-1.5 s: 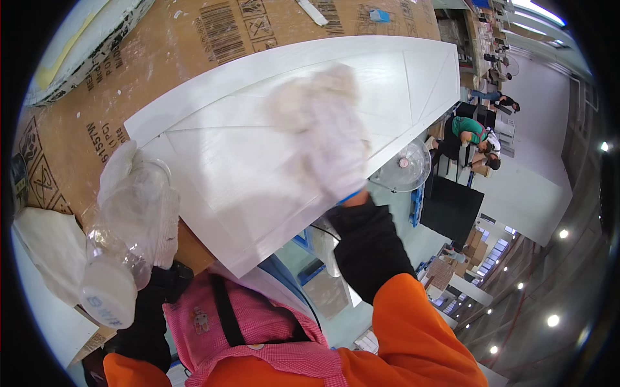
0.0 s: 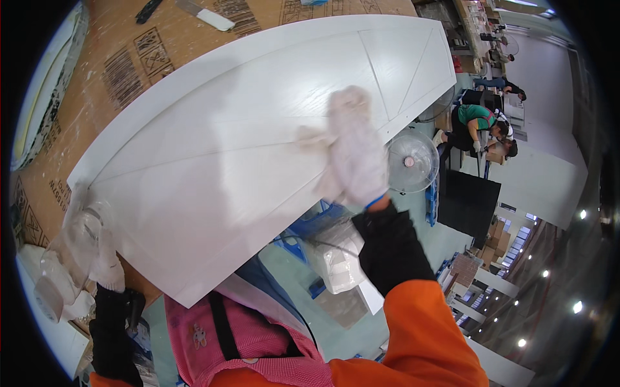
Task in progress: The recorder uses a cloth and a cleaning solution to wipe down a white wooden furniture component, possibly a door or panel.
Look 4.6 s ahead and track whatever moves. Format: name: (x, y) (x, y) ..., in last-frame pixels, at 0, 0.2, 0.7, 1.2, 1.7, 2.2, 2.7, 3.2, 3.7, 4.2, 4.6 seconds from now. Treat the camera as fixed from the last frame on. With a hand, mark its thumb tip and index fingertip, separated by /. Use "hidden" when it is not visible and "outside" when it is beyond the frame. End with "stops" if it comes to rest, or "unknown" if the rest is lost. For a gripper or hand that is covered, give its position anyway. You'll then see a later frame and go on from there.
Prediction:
beige wiping cloth: (337, 135) (381, 106) (395, 91) (402, 98) (370, 104) (164, 273) (255, 175) (126, 202) (123, 203) (328, 119) (108, 167)
clear plastic bottle with white cap: (70, 261) (70, 253) (81, 262) (79, 261) (62, 248) (70, 204) (81, 201) (80, 219) (89, 213) (97, 216) (74, 225)
left hand: (100, 223)/(85, 194) (101, 217)/(76, 184) (109, 222)/(84, 190) (99, 235)/(76, 201) (99, 218)/(73, 180) (112, 205)/(81, 179) (96, 211)/(67, 191) (95, 229)/(65, 205) (104, 216)/(71, 199) (110, 214)/(78, 198) (97, 214)/(71, 189)
right hand: (335, 138)/(334, 108) (383, 96)/(389, 73) (394, 94)/(398, 77) (409, 92)/(413, 75) (371, 115)/(379, 95) (173, 298)/(168, 286) (322, 141)/(285, 117) (111, 214)/(92, 178) (115, 223)/(95, 187) (291, 122)/(315, 103) (104, 182)/(101, 143)

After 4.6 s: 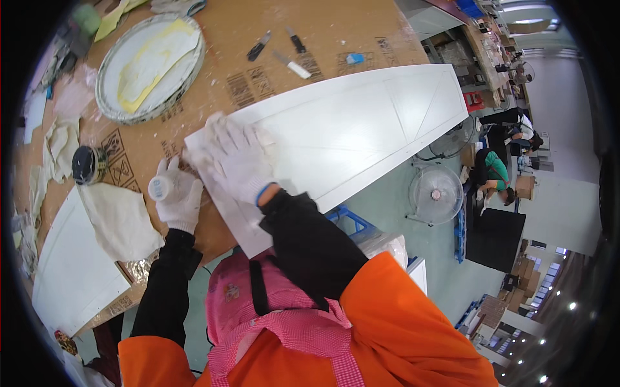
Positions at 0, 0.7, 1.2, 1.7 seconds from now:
beige wiping cloth: (225, 147) (290, 122) (416, 113) (418, 128)
clear plastic bottle with white cap: (166, 187) (149, 207) (152, 195) (212, 156)
left hand: (192, 183)/(171, 160) (170, 192)/(152, 176) (165, 185)/(148, 173) (239, 137)/(214, 131)
right hand: (218, 156)/(223, 131) (280, 139)/(281, 112) (410, 113)/(417, 107) (418, 128)/(419, 120)

